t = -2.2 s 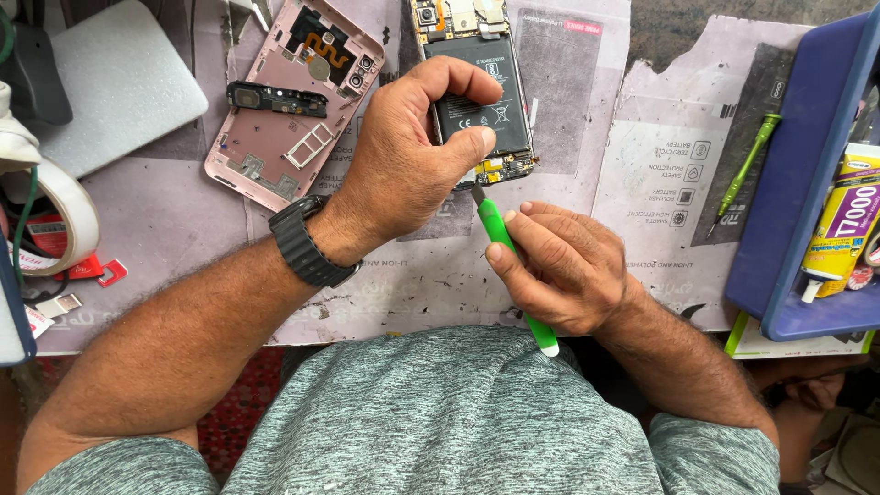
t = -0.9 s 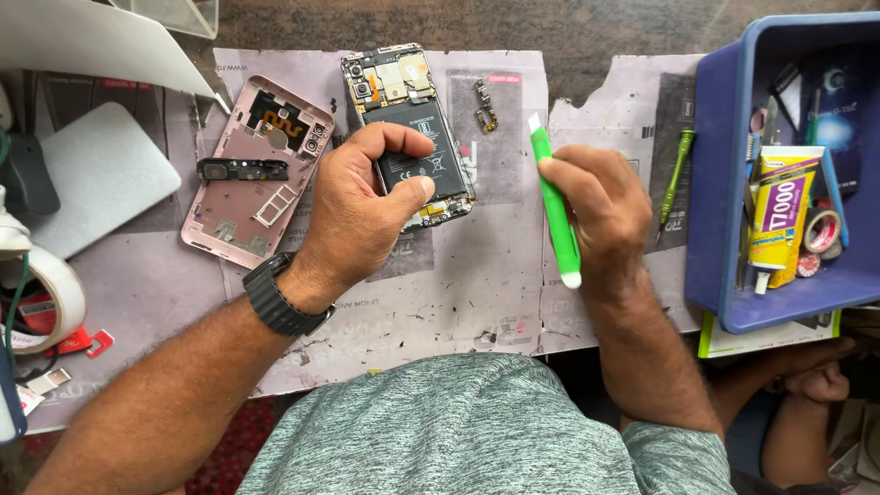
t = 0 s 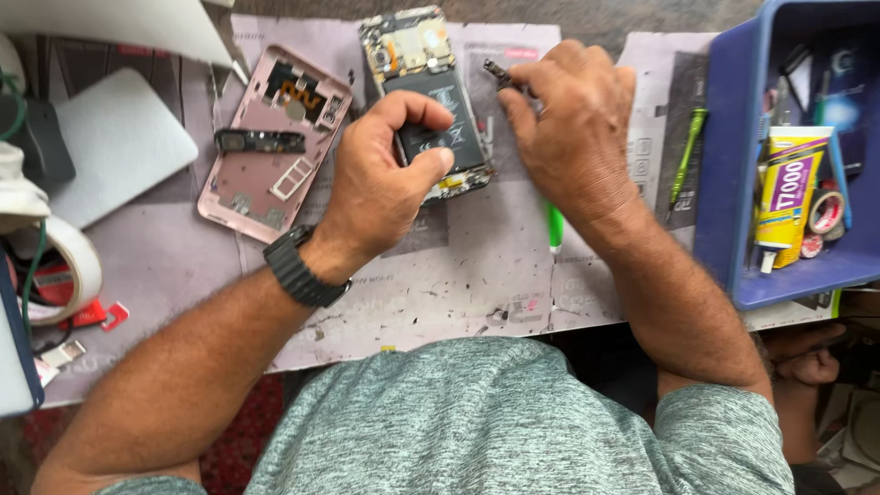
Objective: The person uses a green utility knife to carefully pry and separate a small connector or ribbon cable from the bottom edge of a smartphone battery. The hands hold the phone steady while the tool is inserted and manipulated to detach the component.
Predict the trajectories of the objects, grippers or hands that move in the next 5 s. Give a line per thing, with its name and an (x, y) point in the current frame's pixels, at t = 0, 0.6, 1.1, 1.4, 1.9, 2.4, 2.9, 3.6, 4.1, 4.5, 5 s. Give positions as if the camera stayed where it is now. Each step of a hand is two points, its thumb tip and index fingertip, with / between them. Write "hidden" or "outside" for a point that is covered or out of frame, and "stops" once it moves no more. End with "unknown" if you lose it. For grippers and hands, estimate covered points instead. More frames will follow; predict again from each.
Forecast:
small charging circuit board: (499, 73) (530, 66) (499, 88) (498, 88) (516, 114) (511, 115) (535, 133) (509, 163) (487, 175) (499, 138) (507, 119)
opened smartphone with exposed battery: (425, 103) (431, 98) (453, 103) (461, 111) (465, 135) (457, 142) (458, 110) (447, 149) (442, 149) (440, 129) (447, 112)
left hand: (444, 153)/(443, 126) (445, 149)/(444, 123) (470, 159)/(472, 88) (479, 169)/(461, 60) (466, 172)/(480, 125) (457, 186)/(468, 132) (448, 169)/(469, 115) (445, 198)/(461, 143) (439, 195)/(455, 139) (439, 184)/(458, 125) (445, 171)/(460, 117)
right hand: (507, 96)/(518, 83) (544, 90)/(540, 68) (532, 107)/(516, 87) (536, 112)/(515, 90) (545, 135)/(530, 103) (533, 129)/(524, 115) (553, 145)/(562, 126) (532, 176)/(539, 142) (524, 171)/(527, 146) (539, 122)/(542, 113) (526, 133)/(521, 107)

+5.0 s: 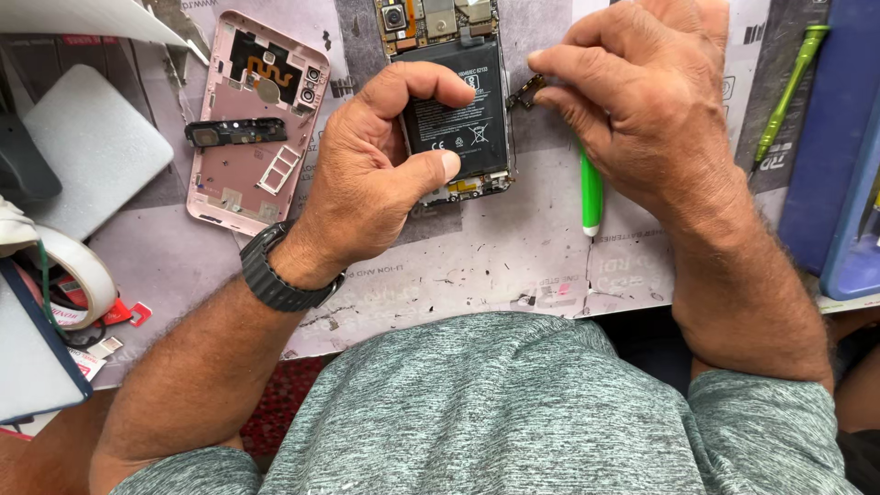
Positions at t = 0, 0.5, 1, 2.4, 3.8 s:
small charging circuit board: (525, 94) (517, 100) (512, 96) (562, 59) (527, 105)
left hand: (448, 165)/(461, 101) (450, 159)/(457, 100) (453, 150)/(454, 90) (447, 145)/(456, 95) (487, 166)/(471, 50)
right hand: (556, 105)/(548, 73) (554, 114)/(546, 90) (548, 106)/(545, 88) (595, 74)/(590, 39) (557, 131)/(536, 84)

